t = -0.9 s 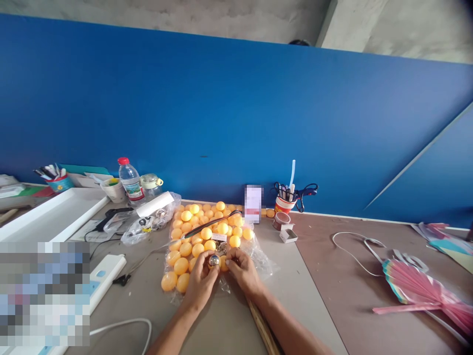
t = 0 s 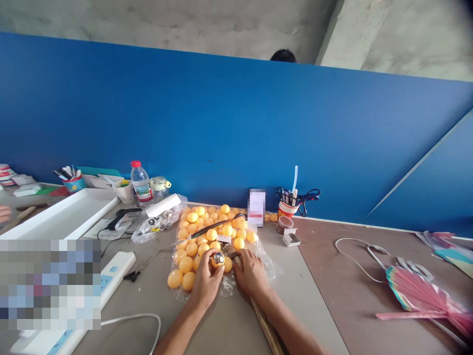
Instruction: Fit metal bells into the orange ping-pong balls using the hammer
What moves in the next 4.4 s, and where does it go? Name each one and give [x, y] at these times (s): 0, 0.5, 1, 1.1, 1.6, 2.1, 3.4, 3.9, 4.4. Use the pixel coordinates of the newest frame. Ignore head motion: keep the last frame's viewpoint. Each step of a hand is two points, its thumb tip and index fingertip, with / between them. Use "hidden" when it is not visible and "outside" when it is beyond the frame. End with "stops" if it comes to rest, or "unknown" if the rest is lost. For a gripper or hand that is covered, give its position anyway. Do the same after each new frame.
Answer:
orange ping-pong ball with metal bell: [217, 260] [216, 259] [217, 261] [217, 261] [217, 263] [219, 263] [222, 269] stops
left hand: [222, 263]/[218, 252] [221, 262]/[217, 252] [224, 265]/[220, 253] [223, 265]/[220, 253] [223, 266]/[220, 254] [223, 267]/[221, 255] [224, 275]/[225, 262] stops
right hand: [239, 264]/[236, 256] [241, 257]/[241, 249] [238, 260]/[234, 248] [235, 264]/[231, 251] [237, 263]/[232, 250] [240, 260]/[235, 250] [236, 272]/[228, 265] [238, 275]/[227, 265] [236, 277]/[226, 267]

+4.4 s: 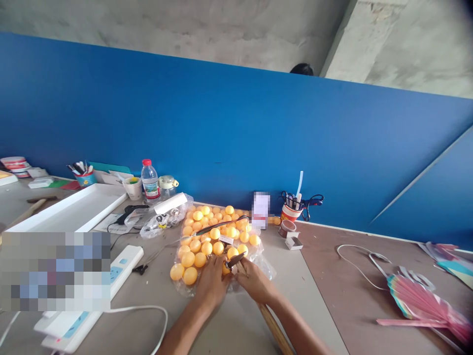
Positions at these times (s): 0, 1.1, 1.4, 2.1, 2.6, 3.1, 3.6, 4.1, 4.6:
right hand: [241, 275]/[230, 264] [239, 275]/[229, 262] [240, 277]/[230, 265] [241, 276]/[231, 264] [240, 279]/[229, 268] [241, 281]/[231, 274] stops

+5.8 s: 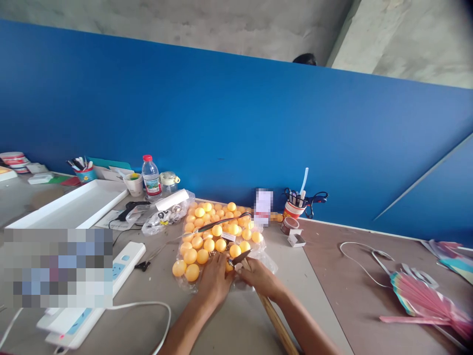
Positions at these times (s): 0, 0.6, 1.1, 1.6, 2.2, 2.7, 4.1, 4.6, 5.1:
orange ping-pong ball with metal bell: [229, 264] [231, 264] [224, 255] [218, 249] [219, 249] [220, 250] [221, 251] stops
wooden-handled hammer: [268, 305] [270, 301] [276, 321] stops
left hand: [230, 269]/[231, 256] [231, 268]/[233, 256] [229, 256]/[225, 250] [224, 249]/[219, 244] [225, 249]/[219, 244] [226, 250]/[220, 245] stops
right hand: [240, 272]/[237, 270] [246, 264]/[239, 257] [253, 263]/[251, 244] [233, 279]/[227, 273] [230, 282]/[219, 262] [231, 278]/[220, 266] [229, 278]/[221, 267] [229, 274]/[223, 272] [231, 269]/[225, 267]

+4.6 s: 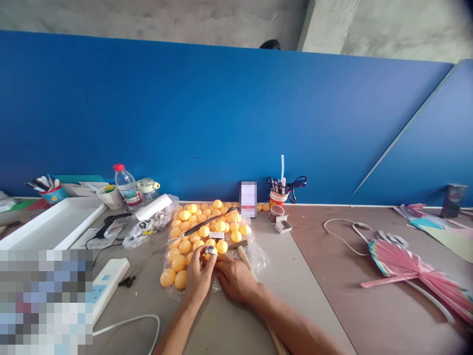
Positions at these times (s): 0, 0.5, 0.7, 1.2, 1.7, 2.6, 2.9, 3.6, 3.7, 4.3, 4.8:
orange ping-pong ball with metal bell: [209, 252] [211, 254] [211, 253] [212, 253] [211, 254] [214, 254] [214, 254] [214, 257] [214, 259] [220, 260] [218, 259]
left hand: [214, 253]/[209, 247] [215, 253]/[211, 248] [216, 253]/[212, 249] [217, 253]/[212, 248] [216, 253]/[212, 249] [219, 255]/[214, 250] [219, 256]/[213, 249] [222, 261]/[214, 251] [222, 261]/[214, 252] [224, 265]/[218, 255] [221, 262]/[217, 251]
right hand: [219, 274]/[213, 273] [221, 269]/[215, 267] [220, 270]/[215, 268] [218, 273]/[213, 264] [222, 268]/[214, 265] [232, 264]/[221, 266] [233, 260]/[225, 262] [232, 264]/[227, 261] [231, 263]/[228, 259] [224, 256]/[228, 256] [224, 255]/[225, 257]

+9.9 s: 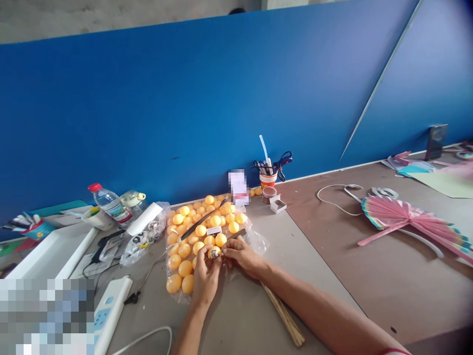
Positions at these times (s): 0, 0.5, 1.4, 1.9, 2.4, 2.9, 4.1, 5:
right hand: [219, 249]/[226, 255] [220, 255]/[223, 259] [225, 259]/[223, 261] [227, 265]/[221, 267] [226, 258]/[222, 259] [226, 257]/[227, 258] [223, 261]/[226, 264] [227, 259]/[227, 261]

